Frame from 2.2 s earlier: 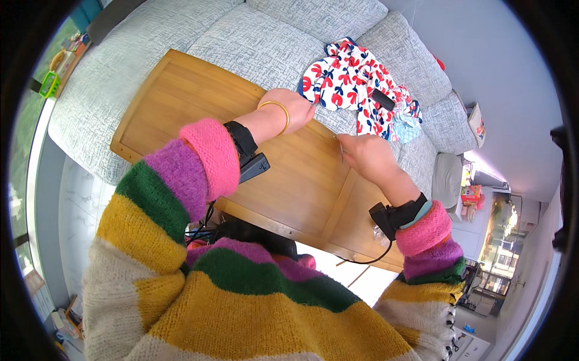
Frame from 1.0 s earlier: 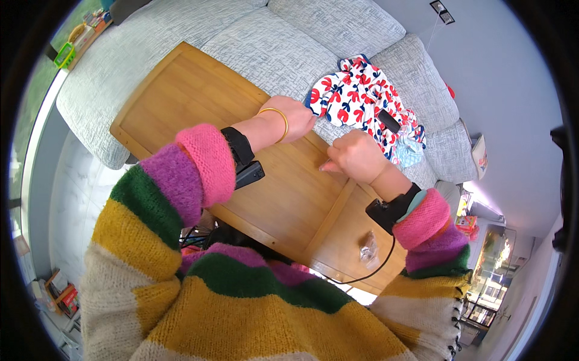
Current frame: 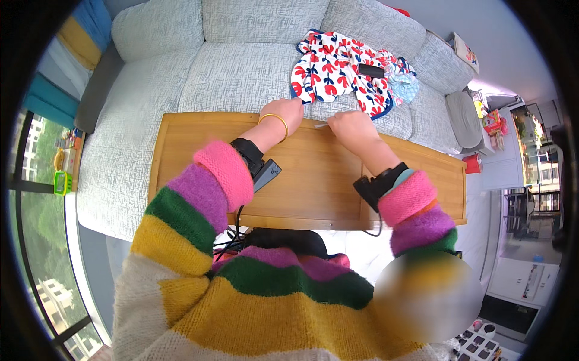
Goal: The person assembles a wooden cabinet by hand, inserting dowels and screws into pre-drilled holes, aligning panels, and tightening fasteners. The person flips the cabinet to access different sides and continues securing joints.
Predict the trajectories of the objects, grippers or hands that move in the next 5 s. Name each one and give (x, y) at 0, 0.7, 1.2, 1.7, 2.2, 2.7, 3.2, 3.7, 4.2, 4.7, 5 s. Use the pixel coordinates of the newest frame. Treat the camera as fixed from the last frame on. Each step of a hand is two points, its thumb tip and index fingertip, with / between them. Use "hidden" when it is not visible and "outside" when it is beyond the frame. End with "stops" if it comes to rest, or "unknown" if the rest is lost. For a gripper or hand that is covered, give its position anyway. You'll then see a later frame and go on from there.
silver hex key: (321, 125) (375, 170) (405, 198) (404, 197) (409, 197) (421, 241) (387, 255) (384, 242) (393, 238) (390, 241) (353, 259)
metal screw: hidden hidden hidden hidden hidden (412, 233) (365, 251) (360, 237) (369, 235) (360, 237) (343, 238)
left hand: (301, 106)/(294, 109) (320, 127)/(322, 120) (392, 189)/(402, 179) (390, 188)/(396, 179) (402, 193)/(403, 189) (415, 236)/(409, 243) (363, 258)/(354, 260) (336, 228)/(335, 221) (338, 234)/(338, 226) (340, 236)/(342, 228) (337, 237)/(340, 231)
right hand: (331, 127)/(338, 126) (440, 197)/(437, 200) (406, 194)/(404, 192) (408, 191)/(410, 188) (407, 198)/(411, 195) (407, 235)/(410, 231) (369, 249)/(371, 249) (367, 232)/(362, 238) (376, 229)/(370, 236) (363, 237)/(366, 241) (340, 243)/(352, 240)

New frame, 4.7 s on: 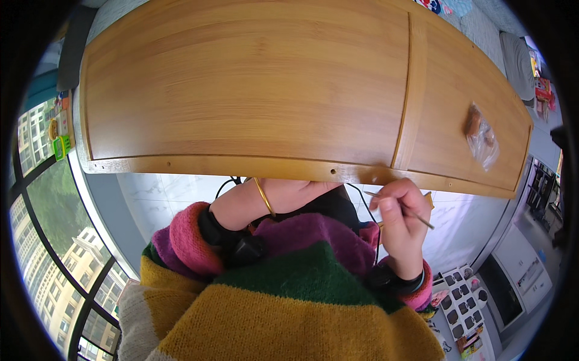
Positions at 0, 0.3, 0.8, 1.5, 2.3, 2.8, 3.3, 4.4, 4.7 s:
silver hex key: (419, 218) (349, 235) (359, 232) (409, 242) (345, 212) (381, 187) (378, 179) (376, 118) (379, 130)
metal screw: (371, 194) (340, 192) (344, 189) (373, 222) (339, 173) (339, 168) (339, 169) (348, 152) (346, 152)
left hand: (340, 179)/(347, 164) (337, 178)/(344, 167) (336, 179)/(342, 168) (338, 178)/(343, 159) (339, 176)/(345, 156) (352, 174)/(356, 153) (351, 173)/(352, 151) (337, 146)/(352, 150) (336, 144)/(355, 143)
right hand: (376, 197)/(380, 201) (332, 200)/(355, 202) (339, 195)/(359, 199) (374, 219)/(390, 224) (345, 182)/(349, 178) (344, 172)/(362, 171) (345, 173)/(352, 168) (348, 146)/(368, 160) (348, 149)/(370, 161)

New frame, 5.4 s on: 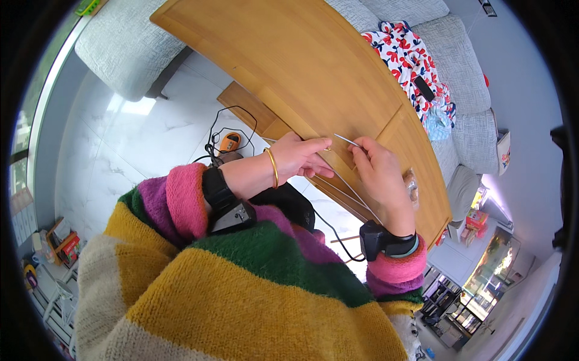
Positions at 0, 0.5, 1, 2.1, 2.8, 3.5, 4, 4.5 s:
silver hex key: (347, 141) (355, 146) (356, 169) hidden (335, 171) (344, 129) (346, 152) (323, 151)
left hand: (329, 140)/(328, 146) (327, 139)/(327, 148) (327, 138)/(329, 145) (331, 136)/(336, 152) (331, 137)/(336, 149) (319, 118)/(326, 144) (317, 119)/(324, 141) (314, 122)/(324, 143)
right hand: (354, 149)/(355, 148) (362, 155)/(357, 151) (355, 149)/(353, 141) (339, 161)/(338, 156) (337, 162)/(336, 151) (333, 137)/(346, 112) (357, 158)/(362, 145) (308, 170)/(310, 166)

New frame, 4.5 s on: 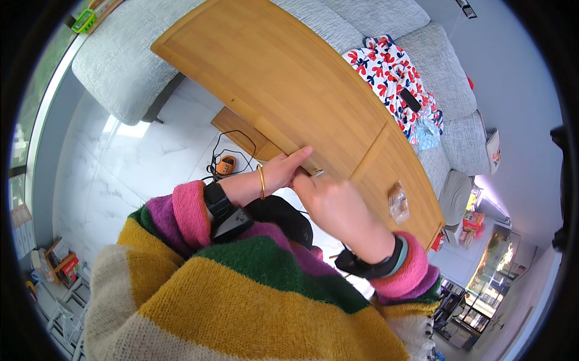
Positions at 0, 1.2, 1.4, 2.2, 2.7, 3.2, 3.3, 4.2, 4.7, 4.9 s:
silver hex key: (318, 173) (327, 163) (332, 176) (333, 175) (329, 177) (325, 179) (319, 185) (324, 180) (329, 169) (330, 165)
left hand: (307, 146)/(317, 165) (307, 145)/(311, 166) (309, 147)/(313, 165) (303, 144)/(307, 161) (300, 149)/(305, 167) (306, 148)/(311, 162) stops
right hand: (304, 192)/(306, 188) (330, 143)/(334, 142) (342, 186)/(346, 184) (344, 184)/(349, 183) (304, 143)/(311, 142) (329, 203)/(336, 203) (315, 201)/(327, 197) (324, 203)/(335, 202) (302, 156)/(320, 147) (329, 142)/(338, 144)

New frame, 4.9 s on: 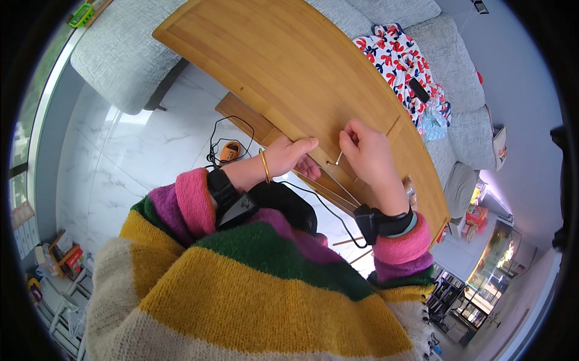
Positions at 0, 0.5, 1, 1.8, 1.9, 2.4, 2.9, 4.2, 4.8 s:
silver hex key: (339, 158) (331, 172) (335, 155) (330, 169) (328, 173) (338, 156) (348, 163) (328, 166) (354, 151)
left hand: (315, 139)/(320, 151) (314, 137)/(320, 152) (314, 137)/(320, 151) (312, 133)/(320, 146) (311, 132)/(319, 145) (317, 138)/(319, 154) (319, 140)/(316, 156) (308, 118)/(304, 133) (310, 119)/(309, 133)
right hand: (339, 133)/(347, 136) (330, 197)/(343, 198) (326, 128)/(335, 130) (331, 195)/(342, 192) (326, 192)/(339, 186) (336, 131)/(342, 129) (350, 163)/(358, 166) (330, 175)/(344, 173) (346, 143)/(356, 161)

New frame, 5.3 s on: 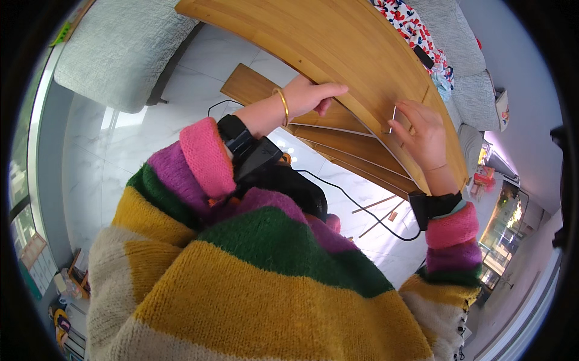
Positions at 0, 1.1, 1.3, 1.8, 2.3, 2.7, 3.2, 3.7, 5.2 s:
silver hex key: (393, 118) hidden hidden hidden hidden hidden (388, 161) (388, 162) (408, 136)
left hand: (347, 87)/(338, 98) (331, 75)/(336, 84) (332, 76)/(339, 88) (333, 78)/(340, 93) (338, 78)/(343, 94) (342, 87)/(346, 93) (351, 96)/(356, 108) (354, 106)/(357, 112) (332, 101)/(336, 112)
right hand: (392, 121)/(398, 103) (381, 130)/(398, 124) (377, 131)/(394, 134) (377, 130)/(387, 140) (381, 130)/(388, 137) (384, 138)/(391, 151) (389, 141)/(386, 156) (398, 146)/(387, 154) (402, 144)/(404, 135)

